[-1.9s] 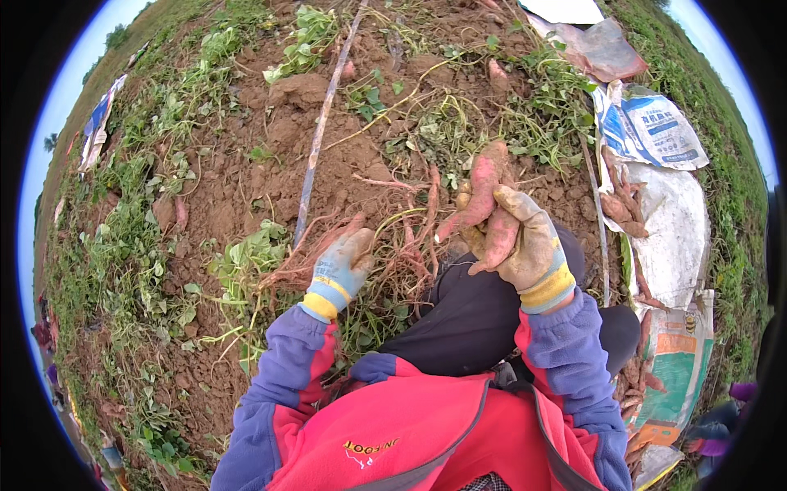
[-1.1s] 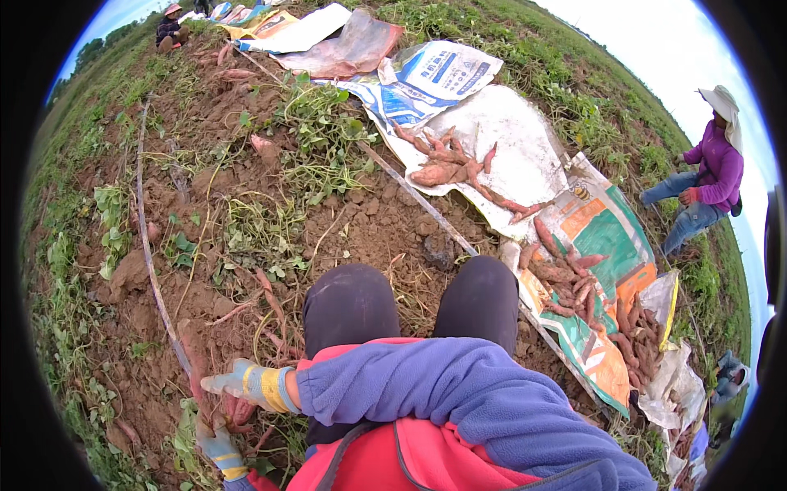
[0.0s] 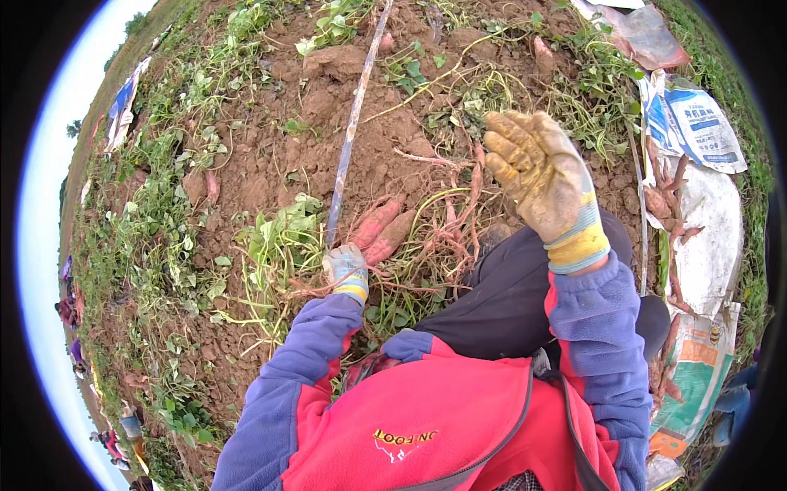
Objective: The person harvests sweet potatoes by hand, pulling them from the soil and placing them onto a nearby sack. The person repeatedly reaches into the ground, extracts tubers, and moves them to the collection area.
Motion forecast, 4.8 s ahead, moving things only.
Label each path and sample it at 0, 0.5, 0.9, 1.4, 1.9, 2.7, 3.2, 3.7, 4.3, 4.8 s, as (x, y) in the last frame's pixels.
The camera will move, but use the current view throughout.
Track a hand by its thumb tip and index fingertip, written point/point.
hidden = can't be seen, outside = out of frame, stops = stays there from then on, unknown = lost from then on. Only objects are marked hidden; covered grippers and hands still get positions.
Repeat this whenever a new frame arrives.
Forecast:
plump pink sweet potato: (375, 222) (377, 220) (395, 226) (429, 198) (702, 150) hidden hidden hidden hidden hidden
large long sweet potato: (391, 237) (382, 234) (381, 230) (381, 226) (380, 222) (386, 220) (462, 184) (452, 195) (578, 153) (656, 199)
leafy vine with thin roots: (285, 255) (283, 252) (286, 250) (289, 255) (284, 248) (283, 253) (274, 265) (284, 270) (163, 259) (204, 230)
left hand: (353, 262)/(346, 250) (360, 256)/(349, 248) (385, 250)/(377, 227) (411, 232)/(396, 190) (368, 260)/(353, 245) (388, 250)/(362, 246) (419, 272)/(406, 210) (419, 277)/(408, 270) (54, 177)/(46, 165) (260, 205)/(253, 187)
right hand: (558, 125)/(524, 115) (424, 208)/(420, 209) (411, 212)/(413, 216) (449, 181)/(439, 195) (703, 143)/(674, 114) (439, 213)/(430, 212) (449, 195)/(445, 176) (418, 233)/(440, 190) (597, 158)/(575, 122) (690, 172)/(643, 158)

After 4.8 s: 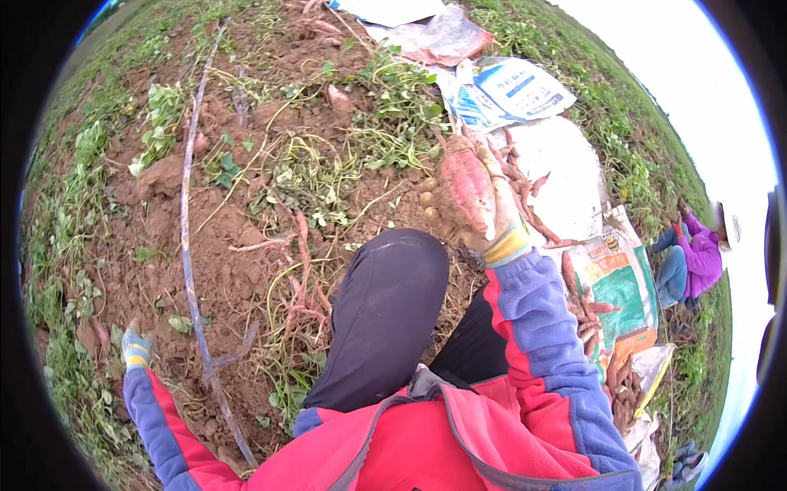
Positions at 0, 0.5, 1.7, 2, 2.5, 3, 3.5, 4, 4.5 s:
leafy vine with thin roots: (116, 366) (133, 351) stops
left hand: (147, 335)/(135, 319) (199, 340)/(197, 342) (199, 371)/(195, 364) (183, 380)/(185, 376) (218, 338)/(206, 333) (238, 364)/(236, 357) (225, 366)/(221, 377) (227, 346)/(224, 348) (124, 284)/(117, 268)
right hand: (495, 149)/(445, 162) (564, 155)/(533, 154) (430, 101)/(406, 95) (425, 125)/(404, 125) (391, 137)/(364, 136) (385, 138)/(359, 146) (375, 138)/(349, 148) (382, 143)/(361, 154) (309, 171)/(311, 159)

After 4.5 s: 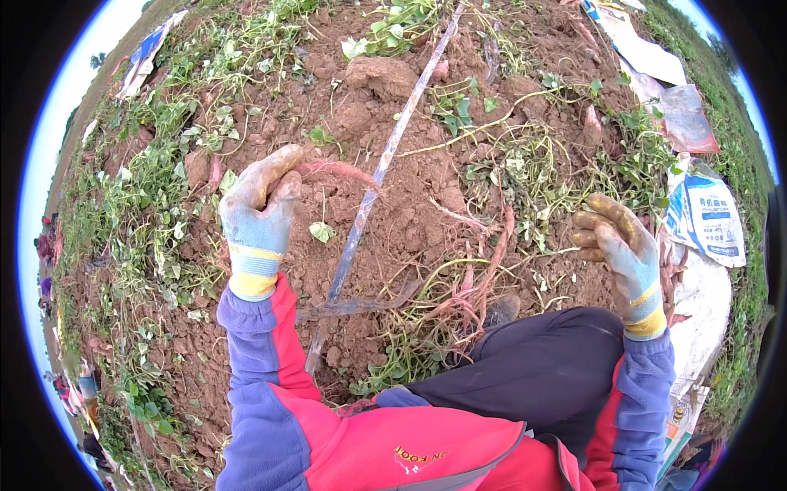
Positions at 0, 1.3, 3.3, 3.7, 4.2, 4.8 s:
small thin sweet potato: (334, 171) hidden (411, 218) stops
left hand: (295, 177)/(296, 153) (375, 164)/(370, 164) (389, 191)/(377, 189) (385, 183)/(373, 167) (402, 146)/(388, 131) (418, 211)/(417, 188)
right hand: (607, 228)/(597, 202) (666, 341)/(659, 336) (642, 310)/(633, 309) (639, 304)/(630, 302) stops

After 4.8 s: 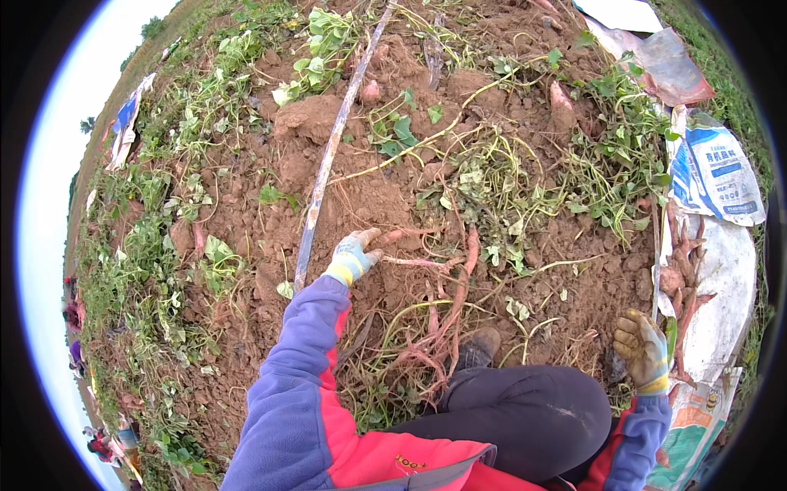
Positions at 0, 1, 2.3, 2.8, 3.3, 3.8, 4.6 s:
vine with long red roots: hidden hidden (264, 458) (257, 470) (264, 476) (265, 487) (261, 441)
left hand: (375, 253)/(371, 228) (235, 386)/(226, 372) (325, 413)/(323, 407) (322, 445)/(316, 437) (342, 439)/(322, 433) (326, 438)/(315, 430) (256, 460)/(237, 442)
right hand: (644, 317)/(633, 313) (611, 387)/(603, 365) (604, 381)/(603, 365) (595, 403)/(594, 381) (605, 370)/(604, 361) (586, 437)/(580, 422) (582, 441)/(579, 432)

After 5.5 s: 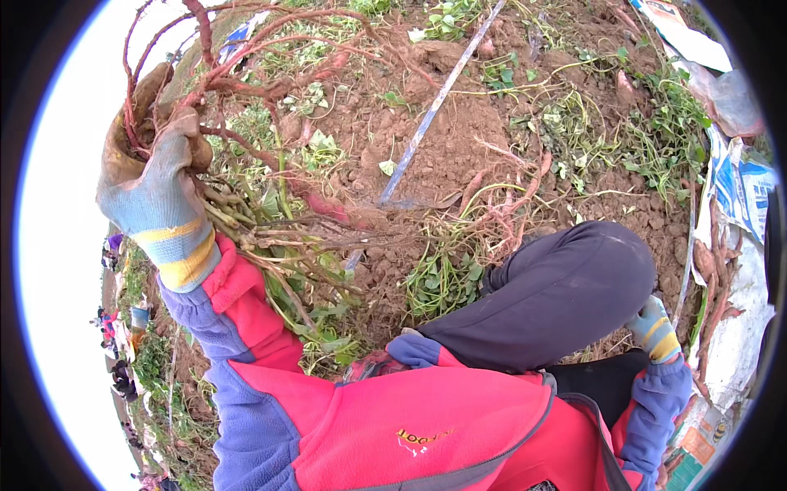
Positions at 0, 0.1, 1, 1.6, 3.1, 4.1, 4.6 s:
vine with long red roots: (234, 196) (226, 177) (277, 177) (270, 207) (226, 244) (280, 295) (280, 295)
slender red muddy sweet potato: (342, 214) (342, 206) (370, 207) (407, 238) (506, 167) (460, 170) (441, 168)
left hand: (183, 116)/(168, 79) (175, 87)/(167, 51) (239, 96)/(247, 41) (234, 149)/(235, 109) (142, 193)/(131, 186) (345, 273)/(333, 264) (370, 270)/(356, 266)
right hand: (624, 307)/(622, 302) (618, 302)/(617, 293) (421, 205)/(417, 165) (385, 200)/(389, 184) (504, 106)/(520, 104) (483, 120)/(480, 102) (458, 120)/(458, 106)

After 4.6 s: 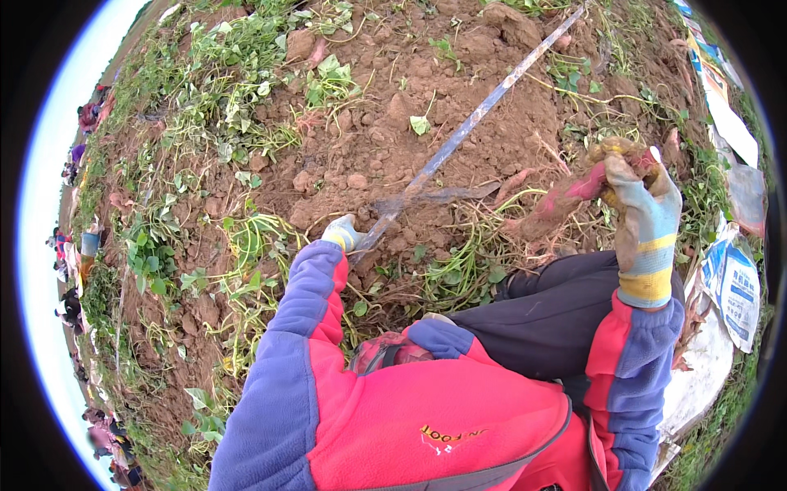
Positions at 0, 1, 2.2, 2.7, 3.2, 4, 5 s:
slender red muddy sweet potato: (568, 196) (555, 192) (563, 201) (552, 192) (562, 195) (701, 219) hidden
left hand: (370, 236)/(350, 225) (362, 239)/(357, 231) (386, 259)/(369, 258) (398, 238)/(400, 239) (367, 241)/(354, 233) (344, 207)/(340, 203) (473, 133)/(472, 119)
right hand: (619, 163)/(615, 140) (601, 166)/(591, 140) (604, 179)/(593, 147) (592, 169)/(583, 141) (602, 165)/(593, 144) (723, 227)/(724, 211) (624, 396)/(625, 391)

